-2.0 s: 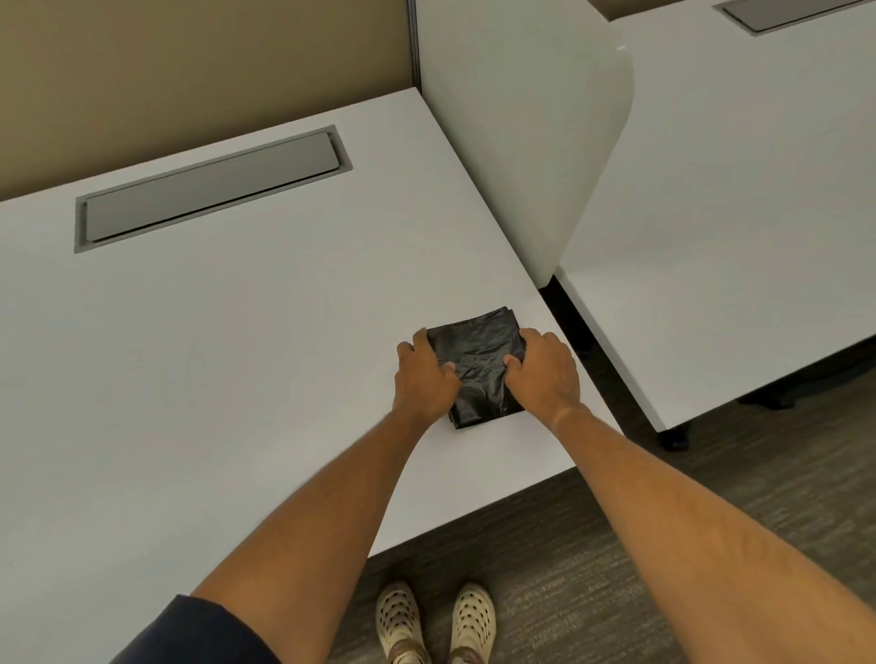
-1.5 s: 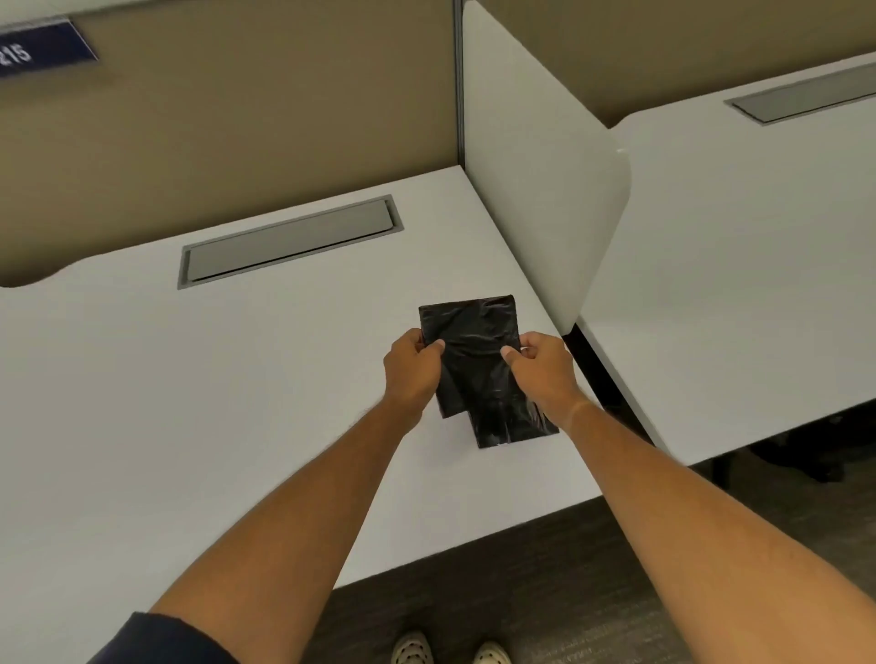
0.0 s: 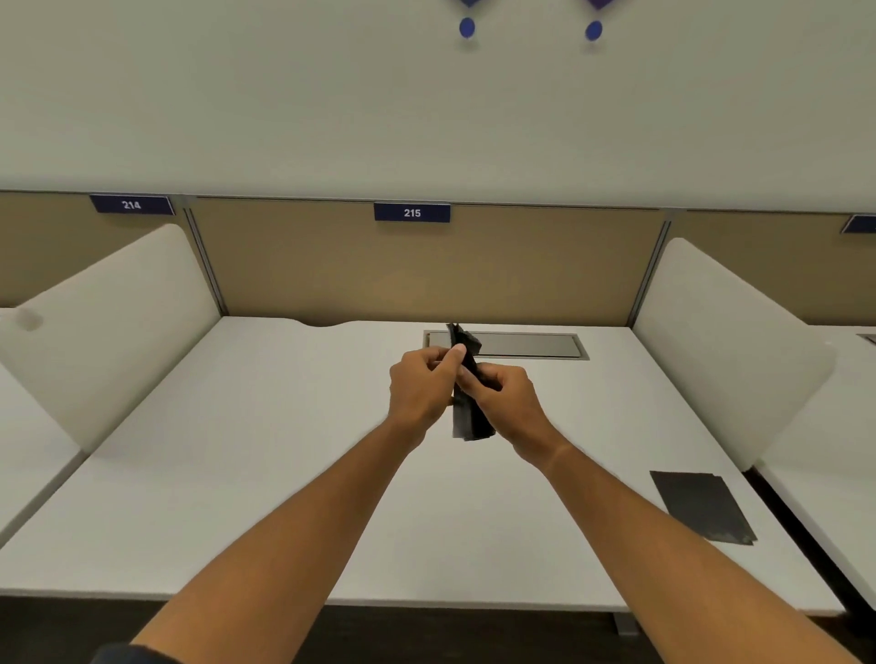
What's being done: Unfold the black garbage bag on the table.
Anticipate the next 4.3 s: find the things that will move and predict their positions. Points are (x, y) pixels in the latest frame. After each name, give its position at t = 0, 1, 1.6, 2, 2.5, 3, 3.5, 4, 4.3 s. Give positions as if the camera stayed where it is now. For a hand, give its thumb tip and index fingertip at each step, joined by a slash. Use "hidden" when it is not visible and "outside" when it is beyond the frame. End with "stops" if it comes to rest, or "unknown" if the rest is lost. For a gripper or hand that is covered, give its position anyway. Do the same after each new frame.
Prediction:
black garbage bag: (468, 383) (475, 337) (494, 409) (497, 401) (491, 379) (469, 422) (500, 434) (496, 405) (497, 404)
left hand: (458, 346)/(467, 364) (378, 313)/(383, 326) (475, 319)/(471, 337) (494, 332)/(492, 349) (388, 342)/(389, 356) (345, 375)/(346, 371) (485, 299)/(479, 315) (464, 287)/(465, 298) (437, 286)/(435, 291)
right hand: (455, 365)/(453, 382) (547, 318)/(551, 337) (517, 340)/(529, 356) (500, 342)/(490, 368) (570, 327)/(577, 354) (558, 334)/(559, 350) (498, 316)/(502, 322) (522, 294)/(519, 308) (544, 295)/(535, 289)

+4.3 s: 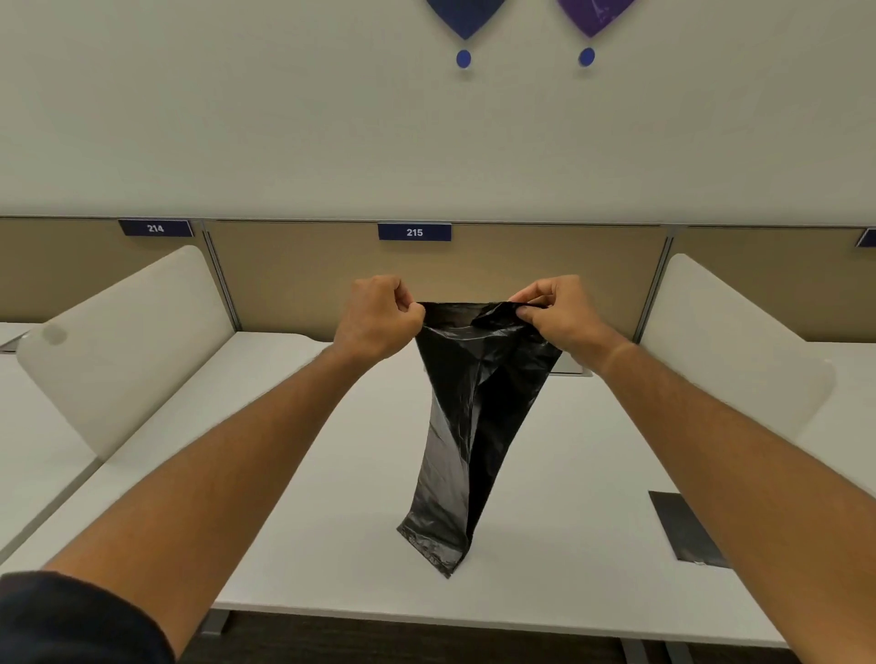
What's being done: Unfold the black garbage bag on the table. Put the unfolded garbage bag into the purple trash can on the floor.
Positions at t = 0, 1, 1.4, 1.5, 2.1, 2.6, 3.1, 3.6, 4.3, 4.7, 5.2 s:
black garbage bag: (469, 418) (469, 399) (464, 394) (468, 391) (452, 441) (438, 410) (416, 365) (373, 396) (242, 564) outside outside
left hand: (412, 303)/(411, 309) (397, 271)/(394, 277) (415, 269)/(410, 273) (397, 282)/(390, 283) (435, 351)/(434, 335) (355, 296)/(363, 286) (288, 284)/(285, 273) (253, 312)/(259, 323) (77, 528)/(83, 542) outside outside
right hand: (519, 312)/(509, 307) (565, 364)/(564, 362) (516, 349)/(508, 355) (531, 340)/(517, 333) (477, 333)/(460, 327) (537, 363)/(548, 348) (547, 329)/(546, 335) (471, 320)/(474, 337) (338, 446)/(350, 494) (204, 604)/(220, 657) outside

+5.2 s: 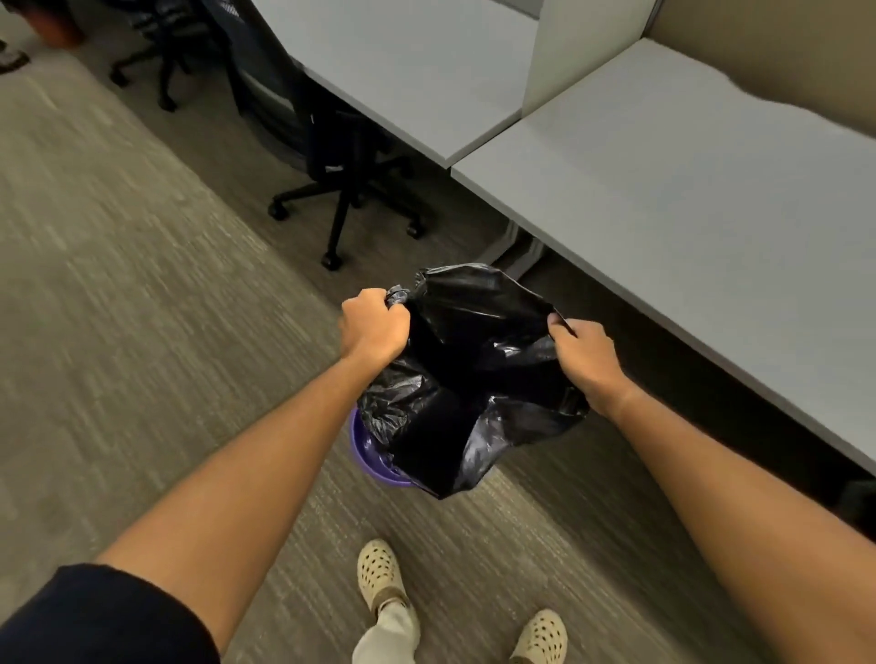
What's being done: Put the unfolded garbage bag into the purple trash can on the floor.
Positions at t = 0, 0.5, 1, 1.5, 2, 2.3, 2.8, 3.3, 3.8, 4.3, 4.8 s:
black garbage bag: (465, 376) (385, 416) (403, 430) (401, 409) (405, 417) (403, 416) (407, 420) stops
left hand: (386, 310)/(391, 322) (314, 367)/(323, 372) (355, 398)/(353, 403) (351, 374)/(352, 388) (352, 397)/(348, 408) (350, 401)/(347, 419) (362, 453)/(348, 452) (369, 487)/(366, 480) (371, 485)/(370, 478) (351, 470)/(353, 467) (342, 435)/(351, 433)
right hand: (552, 314)/(547, 351) (463, 366)/(470, 390) (453, 388)/(456, 397) (452, 368)/(462, 385) (453, 387)/(460, 400) (458, 388)/(462, 405) (471, 440)/(468, 437) (464, 470)/(463, 466) (453, 468)/(451, 458) (470, 444)/(463, 439) (462, 427)/(455, 425)

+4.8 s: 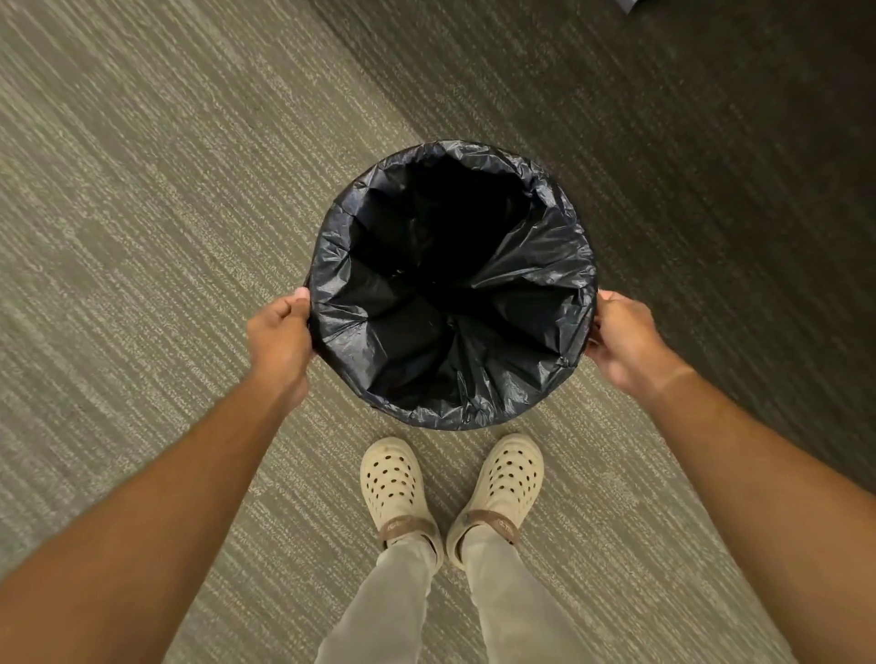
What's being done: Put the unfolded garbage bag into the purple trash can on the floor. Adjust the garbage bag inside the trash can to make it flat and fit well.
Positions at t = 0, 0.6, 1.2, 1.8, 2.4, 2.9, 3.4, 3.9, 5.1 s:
left hand: (302, 302)/(320, 300) (413, 276)/(426, 254) (417, 349)/(397, 310) (443, 362)/(429, 335) (410, 341)/(404, 322) (441, 308)/(433, 295) (459, 311)/(445, 260) (464, 351)/(440, 292) (460, 307)/(440, 244)
right hand: (582, 301)/(569, 298) (493, 259)/(463, 237) (475, 351)/(480, 303) (443, 250)/(443, 238) (472, 324)/(470, 301) (444, 329)/(444, 303) (460, 339)/(447, 287) (461, 311)/(444, 241) (449, 307)/(451, 231)

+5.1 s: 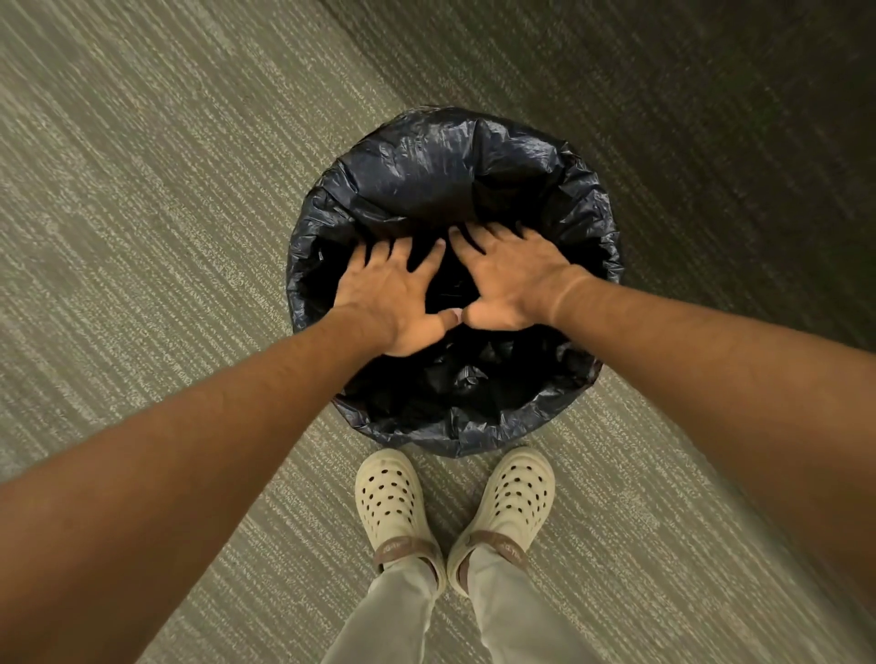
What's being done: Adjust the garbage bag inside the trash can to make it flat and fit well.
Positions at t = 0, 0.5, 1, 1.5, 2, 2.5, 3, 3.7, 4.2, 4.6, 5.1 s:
left hand: (461, 308)/(440, 237) (404, 276)/(402, 215) (345, 159)/(354, 182) (338, 156)/(332, 202) (281, 212)/(316, 255) (272, 277)/(283, 275) (275, 306)/(325, 332) (296, 357)/(320, 365) (341, 409)/(372, 412) (358, 399)/(381, 389) (345, 414)/(364, 389)
right hand: (448, 309)/(452, 222) (529, 235)/(516, 181) (529, 137)/(536, 170) (534, 131)/(552, 199) (599, 172)/(593, 241) (634, 227)/(610, 287) (651, 262)/(595, 322) (634, 349)/(583, 359) (541, 438)/(496, 431) (576, 406)/(549, 433) (617, 380)/(583, 377)

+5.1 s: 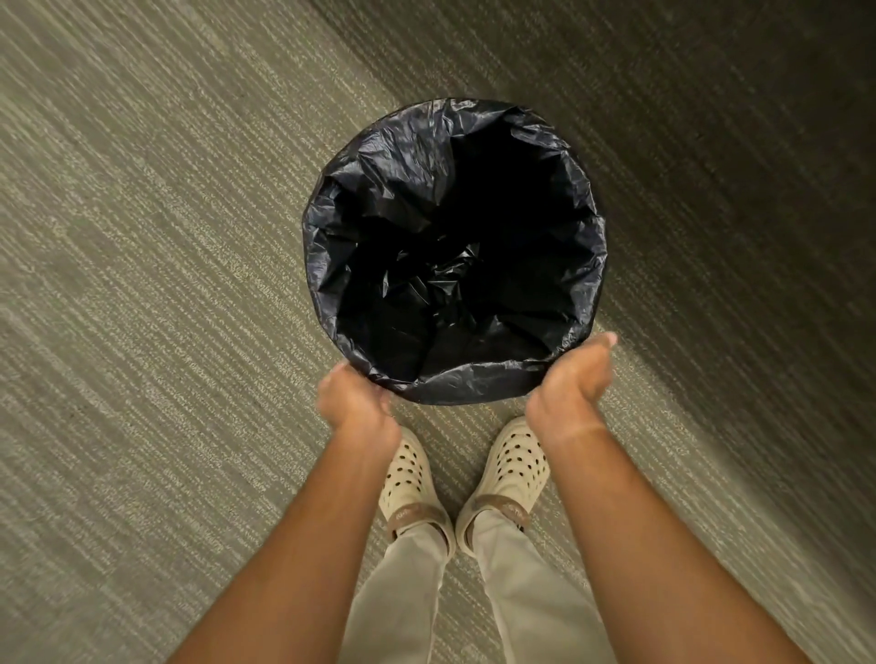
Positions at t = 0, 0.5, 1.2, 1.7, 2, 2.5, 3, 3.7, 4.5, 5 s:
black garbage bag: (454, 252) (456, 253) (456, 253) (452, 254) (460, 256) (458, 256) (460, 257) (479, 232) outside outside
purple trash can: (454, 252) (454, 252) (454, 252) (454, 252) (454, 252) (456, 248) (461, 253) (479, 228) outside outside
left hand: (357, 381)/(373, 359) (302, 312)/(316, 317) (351, 140)/(337, 141) (340, 140)/(339, 169) (340, 139)/(342, 172) (329, 162)/(328, 181) (321, 178)/(327, 204) (319, 196)/(332, 185) outside outside
right hand: (602, 333)/(572, 337) (630, 277)/(569, 293) (528, 108)/(542, 128) (503, 127)/(512, 103) (420, 230)/(396, 199) (558, 138)/(558, 108) (593, 150)/(579, 207) (633, 242)/(616, 223) (801, 34)/(771, 37) outside

